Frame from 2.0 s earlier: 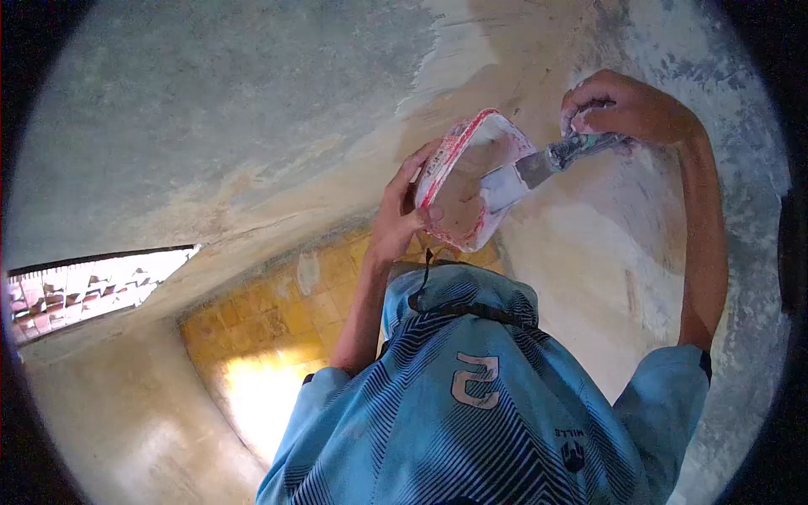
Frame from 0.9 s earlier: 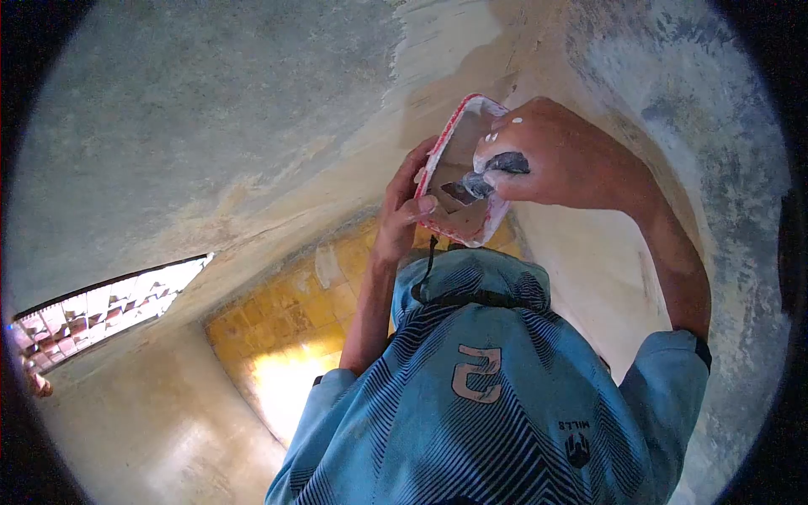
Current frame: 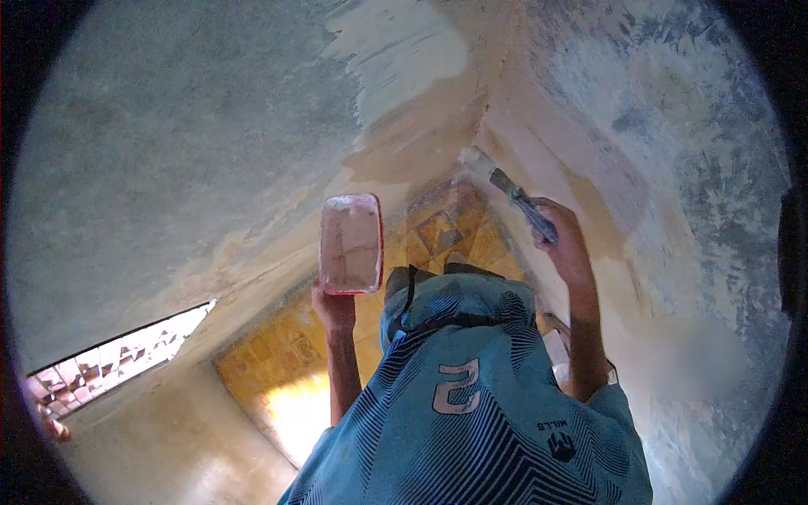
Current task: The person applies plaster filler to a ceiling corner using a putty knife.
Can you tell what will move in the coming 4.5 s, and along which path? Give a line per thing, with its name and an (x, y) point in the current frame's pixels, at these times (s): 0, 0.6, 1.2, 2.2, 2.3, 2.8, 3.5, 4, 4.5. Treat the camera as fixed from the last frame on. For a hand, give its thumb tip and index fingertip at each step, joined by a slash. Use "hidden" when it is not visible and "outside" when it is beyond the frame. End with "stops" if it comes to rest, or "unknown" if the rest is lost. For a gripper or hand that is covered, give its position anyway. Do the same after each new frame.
red-rimmed plastic plaster tub: (351, 244) (336, 242) (304, 260) (343, 288) (351, 294) (374, 307) (392, 302) (402, 300) (403, 312)
putty knife: (511, 192) (479, 127) (466, 126) (498, 133) (501, 131) (501, 130) (494, 130) (498, 138) (503, 143)
left hand: (322, 278)/(330, 254) (296, 274)/(313, 252) (267, 292)/(282, 273) (311, 319)/(323, 296) (317, 326)/(330, 303) (344, 336)/(354, 314) (360, 328)/(373, 306) (368, 321)/(379, 305) (364, 333)/(375, 320)
right hand: (542, 208)/(531, 203) (480, 137)/(473, 141) (464, 138)/(457, 135) (513, 143)/(507, 144) (515, 143)/(511, 144) (516, 142)/(511, 140) (510, 146)/(505, 147) (515, 156)/(509, 155) (517, 161)/(510, 160)

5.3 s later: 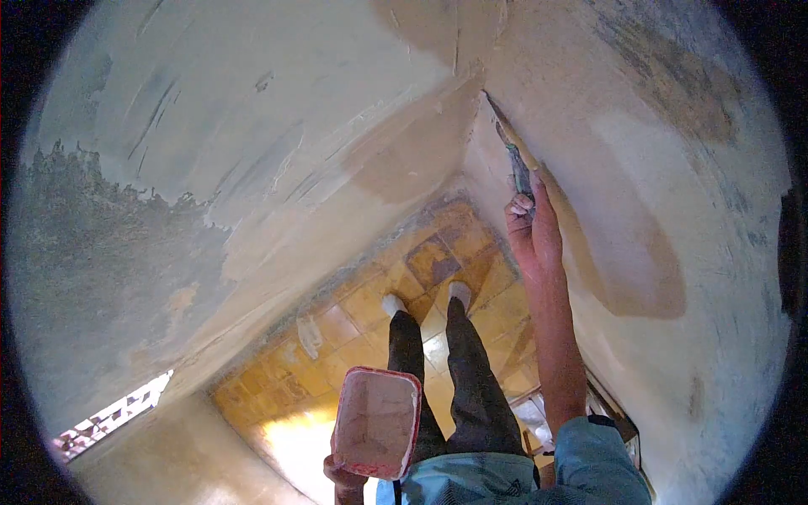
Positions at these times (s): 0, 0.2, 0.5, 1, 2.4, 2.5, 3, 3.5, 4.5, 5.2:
putty knife: (510, 146) (509, 150) (512, 164) (512, 170) (504, 157) (506, 159) (505, 156) (507, 154) (520, 168) (504, 152)
right hand: (539, 177)/(527, 178) (533, 184)/(525, 181) (535, 201)/(524, 198) (535, 204)/(522, 201) (526, 186)/(515, 182) (528, 191)/(515, 185) (528, 184)/(515, 180) (532, 186)/(520, 183) (543, 200)/(528, 198) (528, 180)/(523, 178)

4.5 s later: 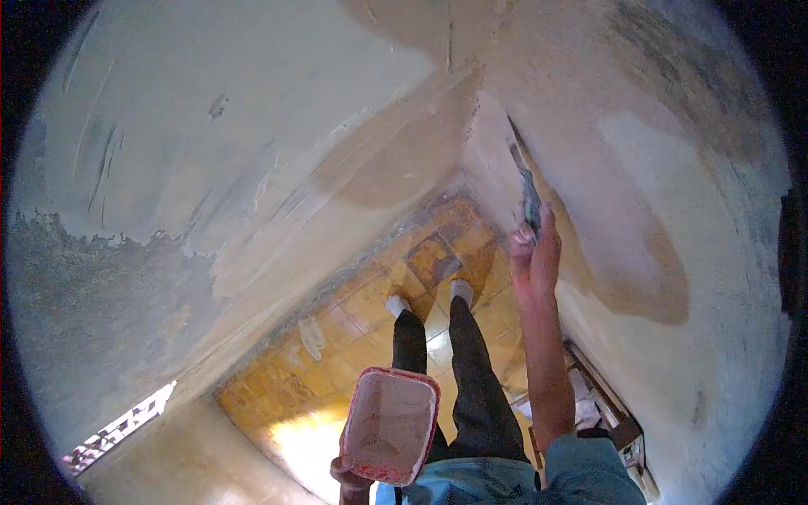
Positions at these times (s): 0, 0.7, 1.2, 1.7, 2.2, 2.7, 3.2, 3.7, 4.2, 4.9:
red-rimmed plastic plaster tub: (390, 425) (389, 424) (386, 422) (380, 406) outside outside outside (180, 483) outside (299, 463)
putty knife: (523, 172) (506, 153) (512, 156) (540, 277) hidden hidden hidden hidden hidden (563, 339)
left hand: (328, 457)/(349, 426) (333, 458)/(355, 434) (326, 459)/(349, 436) (323, 447)/(336, 400) outside/(231, 485) outside/(162, 478) outside/(118, 469) outside/(170, 450) outside/(195, 457) (263, 492)/(272, 441)
right hand: (548, 206)/(532, 203) (531, 183)/(526, 180) (541, 185)/(534, 180) (566, 339)/(569, 313) unknown

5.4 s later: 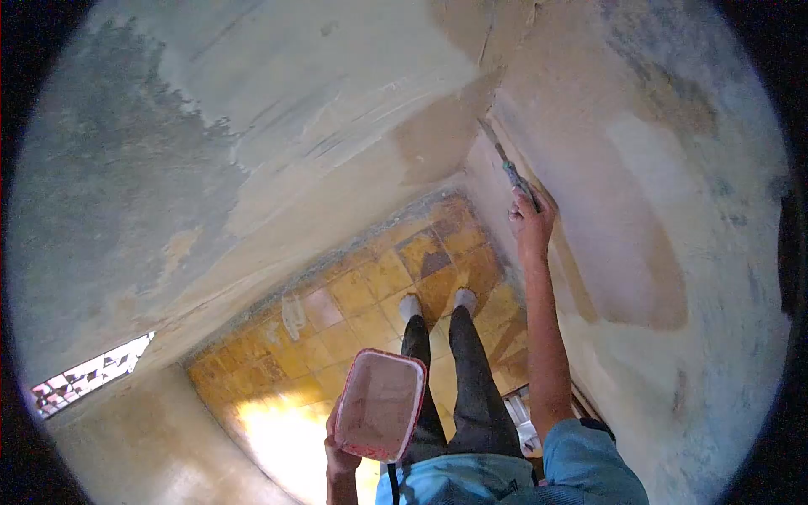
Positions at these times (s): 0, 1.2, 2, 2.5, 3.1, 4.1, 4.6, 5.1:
red-rimmed plastic plaster tub: (380, 405) (374, 389) (379, 382) stops
putty knife: (508, 164) (509, 146) (512, 146) (512, 148) (506, 148) (514, 153) stops
left hand: (341, 431)/(346, 403) (321, 413)/(333, 382) (329, 398)/(350, 375) unknown
right hand: (516, 192)/(519, 186) (522, 179)/(521, 174) (528, 182)/(530, 177) (532, 183)/(538, 178) (528, 185)/(523, 179) (530, 194)/(533, 190) (531, 187)/(533, 182) (526, 187)/(525, 182)

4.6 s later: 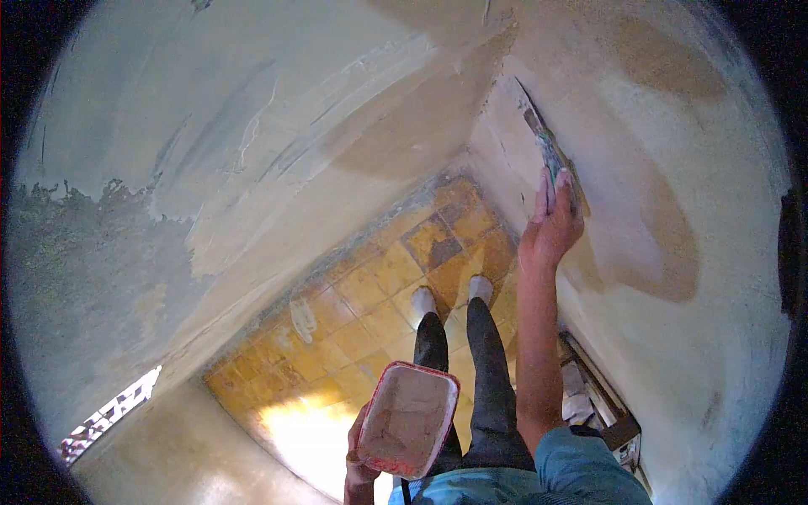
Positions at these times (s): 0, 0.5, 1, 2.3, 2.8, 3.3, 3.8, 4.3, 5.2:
red-rimmed plastic plaster tub: (408, 419) (408, 422) (414, 416) (318, 380) (319, 365) (319, 364) (320, 364) (322, 366) (327, 370)
putty knife: (540, 134) (533, 137) (534, 130) (502, 109) (505, 98) (503, 97) (504, 90) (512, 80) (487, 126)
left hand: (355, 452)/(376, 403) (352, 456)/(375, 403) (363, 452)/(378, 402) (259, 397)/(277, 379) (257, 376)/(279, 360) (256, 377)/(278, 361) (266, 375)/(279, 358) (266, 380)/(279, 358) (266, 383)/(287, 362)
right hand: (565, 179)/(564, 171) (557, 177)/(553, 169) (558, 168)/(556, 159) (480, 133)/(498, 125) (486, 124)/(502, 115) (484, 122)/(502, 113) (488, 118)/(505, 107) (496, 114)/(515, 102) (475, 153)/(489, 144)

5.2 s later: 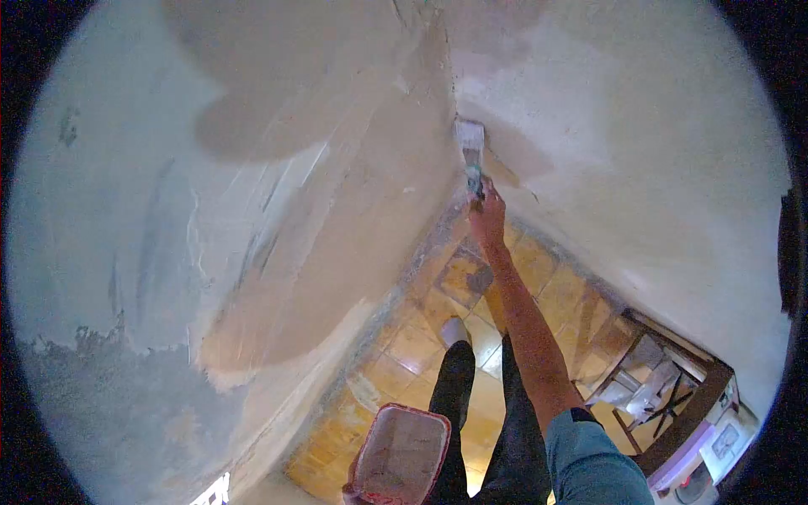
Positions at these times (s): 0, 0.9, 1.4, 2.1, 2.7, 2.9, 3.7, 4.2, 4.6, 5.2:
red-rimmed plastic plaster tub: (403, 456) hidden hidden hidden hidden hidden outside outside outside outside
putty knife: (471, 158) hidden hidden hidden hidden hidden (623, 471) (542, 147) (509, 106) (516, 112)

